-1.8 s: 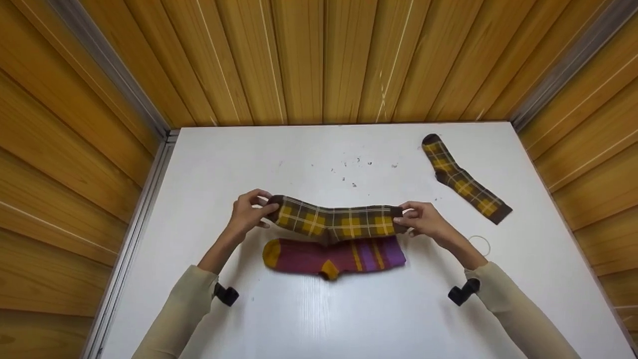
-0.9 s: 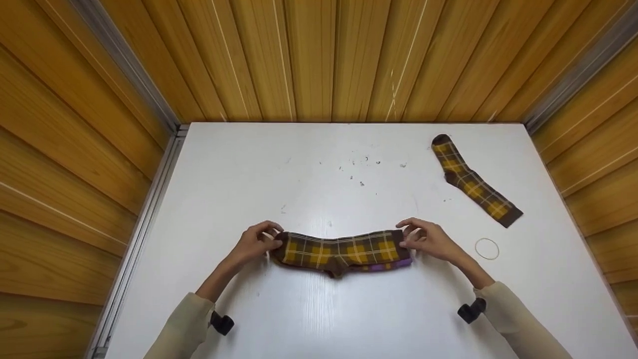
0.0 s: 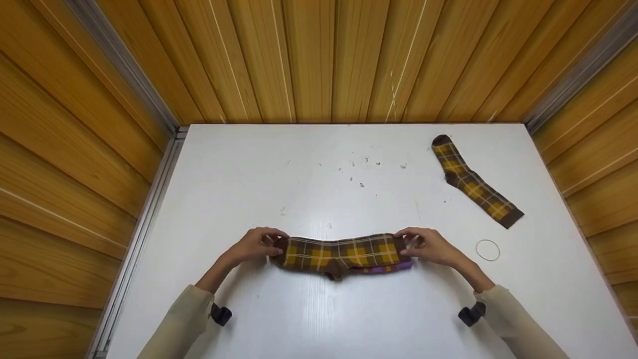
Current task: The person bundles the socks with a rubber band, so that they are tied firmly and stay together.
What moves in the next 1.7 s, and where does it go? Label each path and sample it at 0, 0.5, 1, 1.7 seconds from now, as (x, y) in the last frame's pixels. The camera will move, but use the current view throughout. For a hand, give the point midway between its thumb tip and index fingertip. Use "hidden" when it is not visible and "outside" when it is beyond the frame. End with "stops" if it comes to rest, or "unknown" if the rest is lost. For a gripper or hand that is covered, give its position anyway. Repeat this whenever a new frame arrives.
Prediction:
left hand: (289, 248) (316, 209) (392, 191) (455, 182)
right hand: (405, 250) (438, 235) (492, 219) (503, 217)

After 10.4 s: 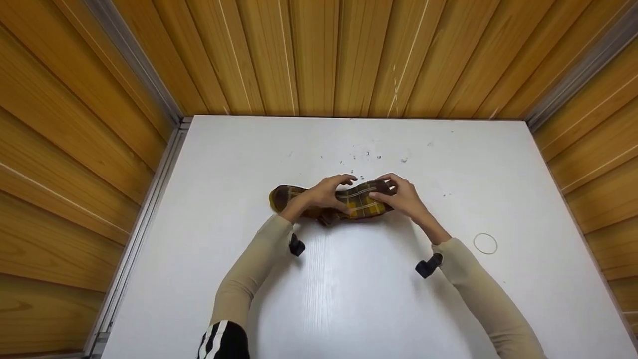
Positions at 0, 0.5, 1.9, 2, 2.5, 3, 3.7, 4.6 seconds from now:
brown and yellow plaid sock: (348, 205) (343, 211) (339, 214) stops
rubber band: (485, 243) (485, 243) (485, 241) (487, 241) (469, 228) (459, 229) (458, 221) (401, 212)
left hand: (360, 198) (371, 207) (371, 208) (371, 209) (371, 208) (372, 208) (381, 205) (377, 207)
right hand: (379, 191) (376, 194) (498, 237) (498, 239) (474, 223) (465, 228) (454, 216) (398, 213)

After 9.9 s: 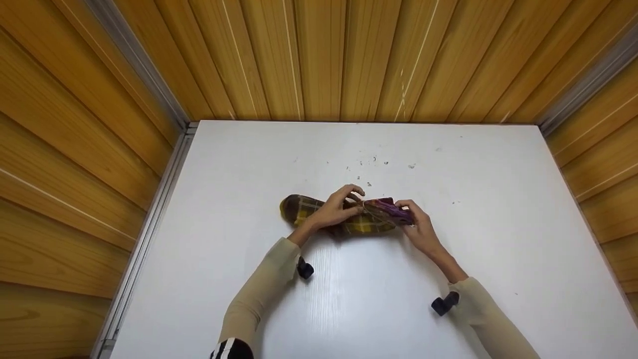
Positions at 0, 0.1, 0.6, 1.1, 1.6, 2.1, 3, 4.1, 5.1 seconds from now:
maroon and purple striped sock: (391, 209) (390, 209) (388, 202) (379, 181) (388, 205) (389, 198) hidden hidden (379, 232)
rubber band: (365, 207) (365, 208) (368, 212) (371, 215) (374, 219) (371, 215) (366, 222) stops
left hand: (369, 206) (373, 207) (377, 207) (369, 194) (376, 209) (367, 212) (366, 220) (329, 214) (319, 216)
right hand: (399, 216) (400, 216) (394, 215) (394, 215) (394, 211) (399, 205) (403, 207) (376, 225) (391, 220)

